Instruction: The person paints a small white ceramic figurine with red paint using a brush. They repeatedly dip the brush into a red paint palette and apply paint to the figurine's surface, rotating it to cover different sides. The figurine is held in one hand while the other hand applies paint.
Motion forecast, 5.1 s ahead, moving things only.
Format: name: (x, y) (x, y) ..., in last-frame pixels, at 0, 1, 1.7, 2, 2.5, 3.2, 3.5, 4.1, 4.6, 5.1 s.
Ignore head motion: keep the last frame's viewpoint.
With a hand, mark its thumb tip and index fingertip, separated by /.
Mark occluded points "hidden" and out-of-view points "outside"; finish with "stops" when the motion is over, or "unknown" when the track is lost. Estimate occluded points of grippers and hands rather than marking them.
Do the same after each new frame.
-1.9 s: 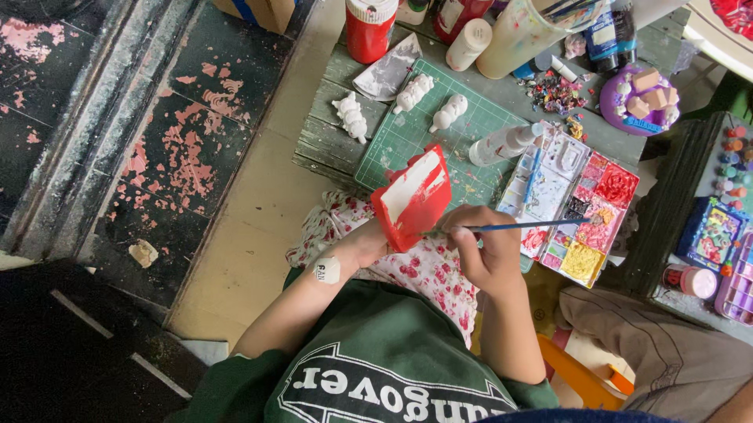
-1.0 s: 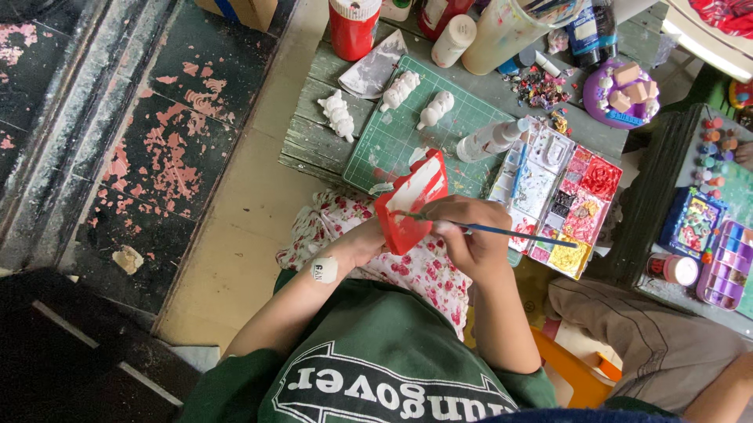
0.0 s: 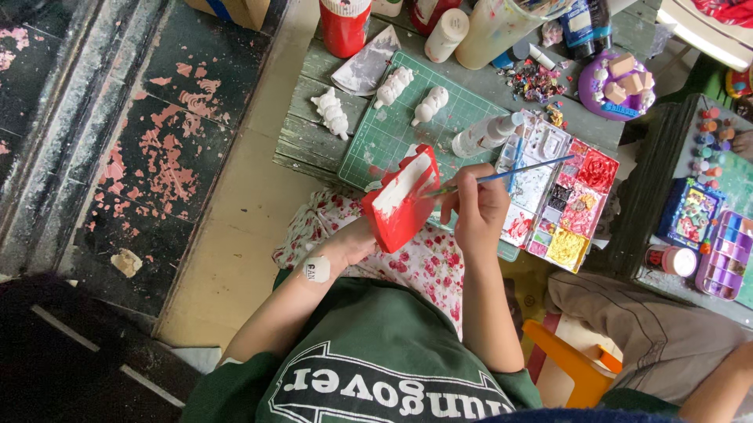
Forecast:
red and white ceramic figurine: (402, 199) (399, 205) (400, 209) (400, 214) (399, 208) (399, 213) (399, 212) (397, 211) (395, 204) (393, 204)
blue-handled paintbrush: (494, 176) (505, 206) (491, 256) (521, 219) (512, 234) (515, 227) (515, 222) (520, 218) (506, 219) (472, 219)
left hand: (408, 212)/(418, 214) (403, 219)/(415, 204) (397, 221)/(409, 212) (391, 223)/(405, 215) (396, 222)/(408, 212) (392, 223)/(406, 215) (393, 224)/(406, 214) (394, 224)/(407, 213) (395, 218)/(408, 206) (395, 211)/(414, 203)
right hand: (466, 179)/(454, 186) (489, 193)/(477, 193) (465, 232)/(456, 226) (507, 210)/(492, 207) (489, 216)/(476, 210) (504, 219)/(486, 211) (501, 214)/(481, 208) (502, 206)/(482, 201) (488, 215)/(466, 218) (472, 211)/(454, 215)

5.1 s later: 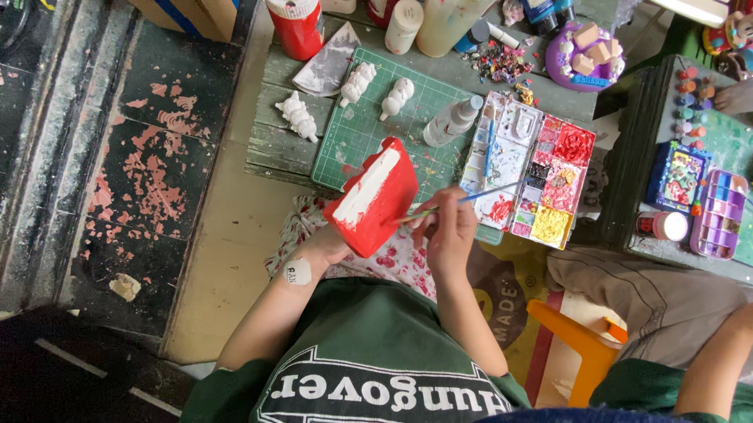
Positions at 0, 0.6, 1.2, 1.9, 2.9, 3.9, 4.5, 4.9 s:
red and white ceramic figurine: (374, 197) (373, 197) (371, 192) (366, 182) (367, 175) (377, 190) (370, 190) (362, 192)
blue-handled paintbrush: (452, 203) (443, 219) (456, 196) (449, 261) (466, 236) (467, 184) (448, 231) (477, 195)
left hand: (376, 204)/(396, 194) (388, 216)/(391, 179) (383, 208)/(391, 193) (367, 205)/(378, 203) (367, 196)/(377, 197) (378, 203)/(392, 194) (370, 197)/(384, 187) (368, 200)/(379, 184)
right hand: (451, 195)/(433, 202) (425, 217)/(413, 225) (439, 193)/(426, 201) (413, 243)/(401, 244) (434, 217)/(424, 224) (446, 178)/(431, 180) (444, 216)/(427, 218) (463, 187)/(447, 189)

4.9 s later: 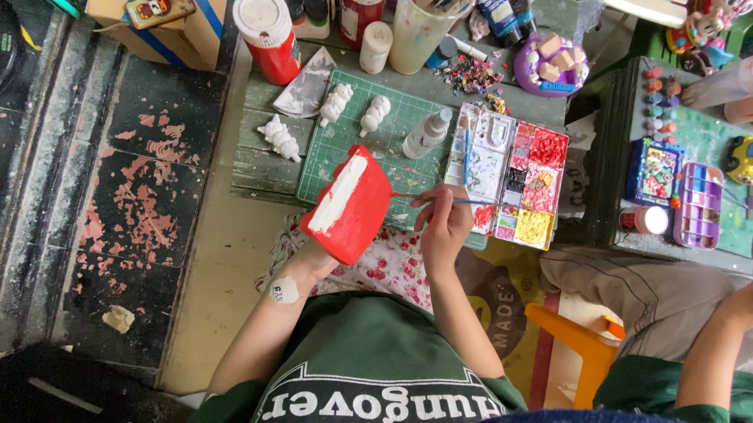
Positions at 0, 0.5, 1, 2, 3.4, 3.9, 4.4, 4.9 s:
red and white ceramic figurine: (348, 206) (344, 203) (350, 206) (361, 200) (354, 180) (350, 166) (356, 170) (347, 155)
blue-handled paintbrush: (459, 201) (457, 208) (454, 191) (447, 204) (428, 206) (604, 235) (582, 181) (426, 193)
left hand: (354, 212)/(365, 197) (357, 214)/(366, 205) (358, 218)/(368, 206) (363, 206)/(378, 192) (354, 197)/(364, 196) (351, 177)/(360, 164) (361, 183)/(370, 177) (366, 181)/(369, 165)
right hand: (444, 194)/(429, 197) (443, 201)/(428, 202) (436, 184)/(421, 186) (423, 196)/(407, 200) (411, 191)/(397, 187) (605, 217)/(589, 216) (586, 169)/(581, 170) (405, 188)/(405, 187)

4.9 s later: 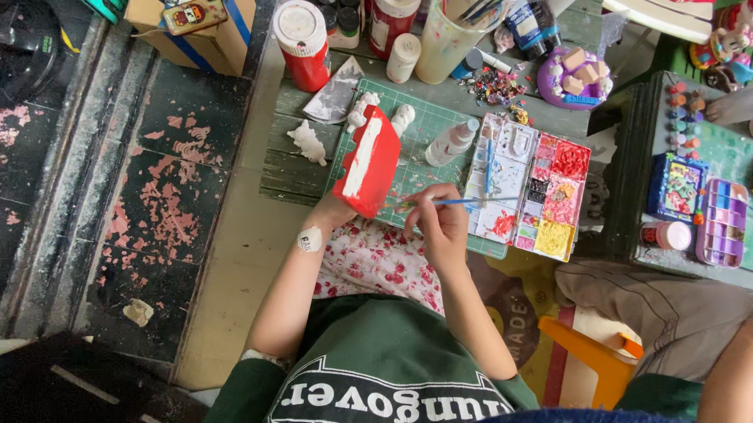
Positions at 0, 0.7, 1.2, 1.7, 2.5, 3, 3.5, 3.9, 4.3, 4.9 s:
blue-handled paintbrush: (447, 202) (439, 174) (437, 207) (442, 204) (439, 204) (438, 197) (435, 208) (433, 203) (426, 223) (424, 226)
right hand: (426, 197)/(426, 195) (419, 177)/(414, 175) (410, 201)/(405, 199) (422, 193)/(415, 192) (417, 193)/(411, 193) (415, 192)/(408, 192) (406, 208)/(399, 209) (409, 202)/(403, 202) (388, 222)/(387, 219) (375, 218)/(377, 213)

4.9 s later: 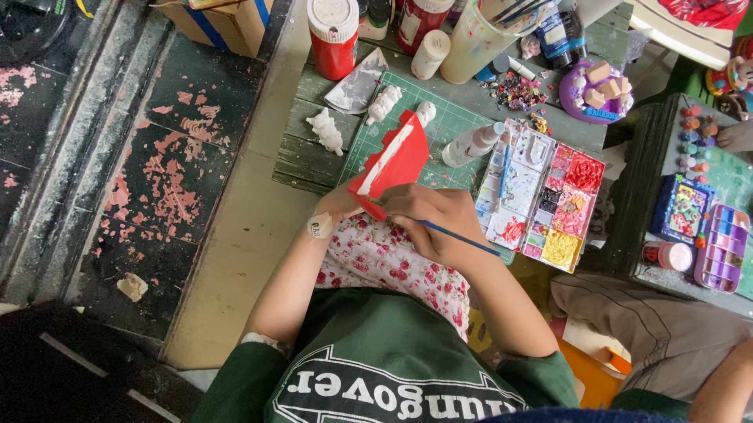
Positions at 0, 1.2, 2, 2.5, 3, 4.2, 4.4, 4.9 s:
red and white ceramic figurine: (392, 162) (391, 165) (386, 161) (389, 160) (390, 161) (380, 171) (370, 172) (365, 169)
blue-handled paintbrush: (440, 229) (474, 169) (435, 259) (445, 249) (456, 217) (532, 238) (649, 244) (629, 208)
left hand: (396, 190)/(406, 170) (399, 187)/(411, 175) (391, 176)/(402, 165) (398, 173)/(410, 168) (400, 174)/(410, 171) (385, 188)/(394, 165) (371, 179)/(386, 161) (374, 176)/(385, 160)
right hand: (391, 218)/(394, 212) (440, 171)/(432, 173) (411, 235)/(407, 232) (417, 226)/(415, 225) (429, 200)/(425, 198) (507, 222)/(507, 219) (643, 225)/(636, 225) (612, 194)/(611, 199)

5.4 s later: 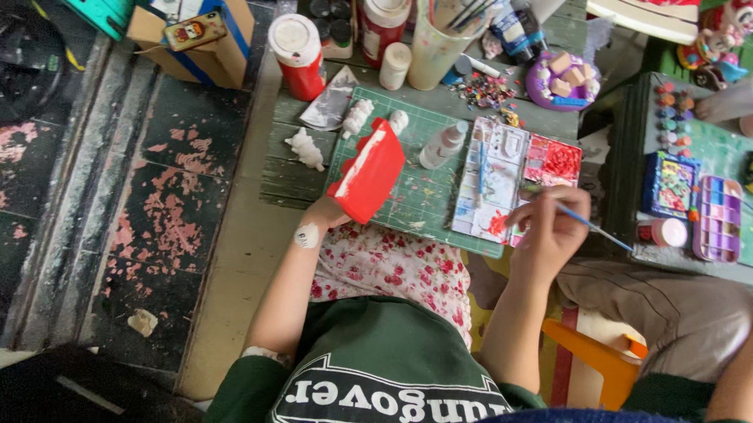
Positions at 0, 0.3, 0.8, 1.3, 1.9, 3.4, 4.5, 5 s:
red and white ceramic figurine: (368, 172) (373, 172) (375, 175) (374, 179) (364, 184) (351, 180) (372, 180) (373, 180)
blue-handled paintbrush: (571, 214) (448, 167) (437, 180) (430, 209) (452, 178) (467, 219) (425, 220) (429, 209)
left hand: (371, 180)/(382, 167) (386, 186)/(400, 183) (379, 189)/(397, 178) (375, 189)/(389, 176) (363, 186)/(382, 179) (354, 181)/(370, 169) (376, 191)/(390, 173) (374, 192)/(388, 174)
right hand: (548, 195)/(547, 198) (420, 168)/(424, 169) (409, 173)/(411, 174) (402, 197)/(404, 198) (423, 173)/(421, 170) (463, 215)/(464, 214) (405, 214)/(402, 212) (411, 205)/(409, 202)

